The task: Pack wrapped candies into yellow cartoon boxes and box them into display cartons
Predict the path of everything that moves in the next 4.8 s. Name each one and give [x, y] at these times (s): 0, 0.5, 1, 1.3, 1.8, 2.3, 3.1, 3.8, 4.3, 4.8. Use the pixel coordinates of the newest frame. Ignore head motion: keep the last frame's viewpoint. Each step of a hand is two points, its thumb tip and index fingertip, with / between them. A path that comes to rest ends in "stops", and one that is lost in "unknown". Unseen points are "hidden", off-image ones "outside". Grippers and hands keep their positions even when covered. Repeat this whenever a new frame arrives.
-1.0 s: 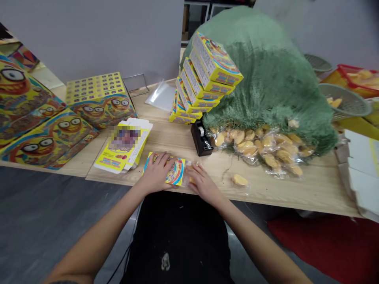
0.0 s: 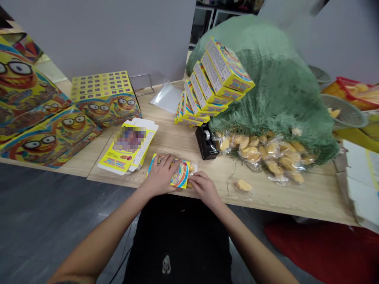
yellow cartoon candy box: [169, 171] [170, 171] [189, 190] [210, 192] [215, 201] [211, 202] [214, 198] [192, 164] [193, 162] [198, 162]
left hand: [180, 189]/[182, 161] [181, 189]/[183, 161] [197, 185]/[199, 159] [203, 178]/[200, 165] [208, 185]/[207, 171] [213, 186]/[201, 166] [209, 183]/[217, 175] [182, 171]/[188, 169] [183, 169]/[189, 166] [187, 169]/[194, 166]
right hand: [194, 181]/[190, 179] [187, 170]/[184, 171] [202, 181]/[195, 173] [243, 176]/[230, 161] [236, 189]/[226, 172] [226, 187]/[217, 170] [236, 189]/[231, 182] [212, 169]/[202, 165] [213, 168]/[203, 163] [215, 173]/[207, 163]

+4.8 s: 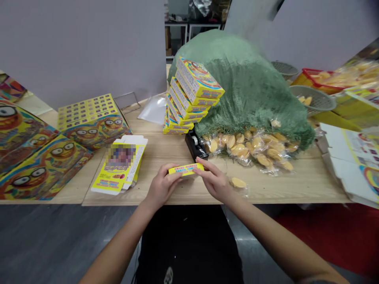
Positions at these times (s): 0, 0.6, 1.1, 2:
yellow cartoon candy box: [186, 170] [186, 167] [182, 160] [183, 160]
left hand: [177, 179]/[182, 175] [177, 176]/[182, 173] [176, 167]/[177, 164] [176, 170]/[182, 161]
right hand: [204, 178]/[194, 170] [203, 148]/[201, 153] unknown

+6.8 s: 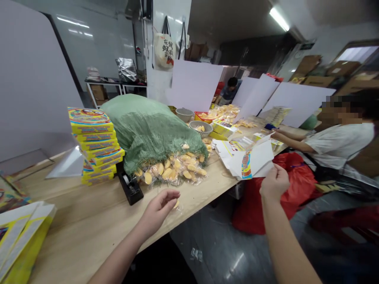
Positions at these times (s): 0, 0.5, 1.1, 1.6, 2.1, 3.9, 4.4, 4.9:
white and yellow display carton: [249, 158] [164, 167] outside outside outside outside outside [18, 276]
right hand: [274, 167]/[272, 163] [193, 249]/[180, 246] outside/[144, 219] [134, 248]/[133, 227] [145, 227]/[145, 212] [86, 216]/[82, 187] [114, 231]/[90, 211] [74, 224]/[80, 205]

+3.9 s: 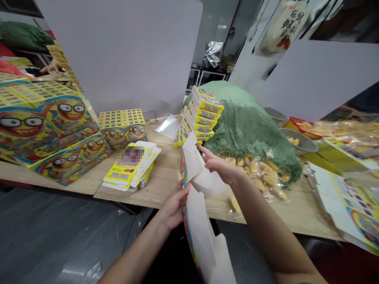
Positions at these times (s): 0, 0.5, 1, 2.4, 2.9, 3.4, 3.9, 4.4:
white and yellow display carton: [198, 201] [191, 204] [187, 181] [173, 177] [176, 176] [185, 175] [183, 177] [185, 175]
left hand: [194, 185]/[191, 177] [162, 170]/[168, 163] [162, 173]/[165, 166] [160, 185]/[156, 178] [161, 183]/[158, 176] [171, 159]/[164, 158] [180, 172]/[171, 160] [182, 170]/[166, 155]
right hand: [205, 166]/[195, 145] [211, 188]/[199, 164] [183, 166]/[183, 156] [188, 155]/[178, 155] [191, 160]/[182, 157] [187, 161]/[192, 147] [189, 161]/[194, 147] [197, 160]/[198, 149]

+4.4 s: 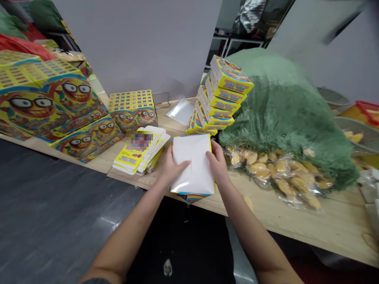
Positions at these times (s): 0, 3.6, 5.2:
bunch of yellow cartoon boxes: [224, 94] [176, 156] [176, 152]
bunch of yellow cartoon boxes: [211, 118] [211, 118] [246, 96]
right hand: [207, 153]/[211, 140] [190, 162]/[192, 145] [246, 106]/[239, 98]

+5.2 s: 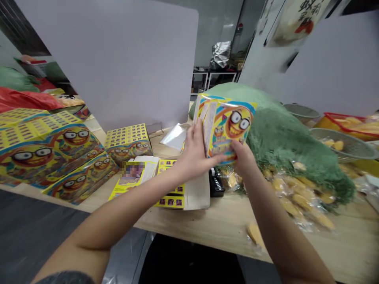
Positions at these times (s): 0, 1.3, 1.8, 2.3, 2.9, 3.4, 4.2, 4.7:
bunch of yellow cartoon boxes: [225, 129] [203, 171] [204, 173] [198, 173] [200, 168] [197, 170] [200, 175] [196, 169]
yellow cartoon candy box: hidden [199, 149] [199, 149] [199, 149] [199, 149] [205, 169] [216, 204] [207, 209]
left hand: [224, 155]/[203, 118] [196, 175]/[203, 164] [201, 155]/[206, 150] [202, 157]/[202, 149] [200, 189]/[196, 153] [195, 189]/[196, 158] [203, 191]/[202, 163] [204, 206]/[209, 192]

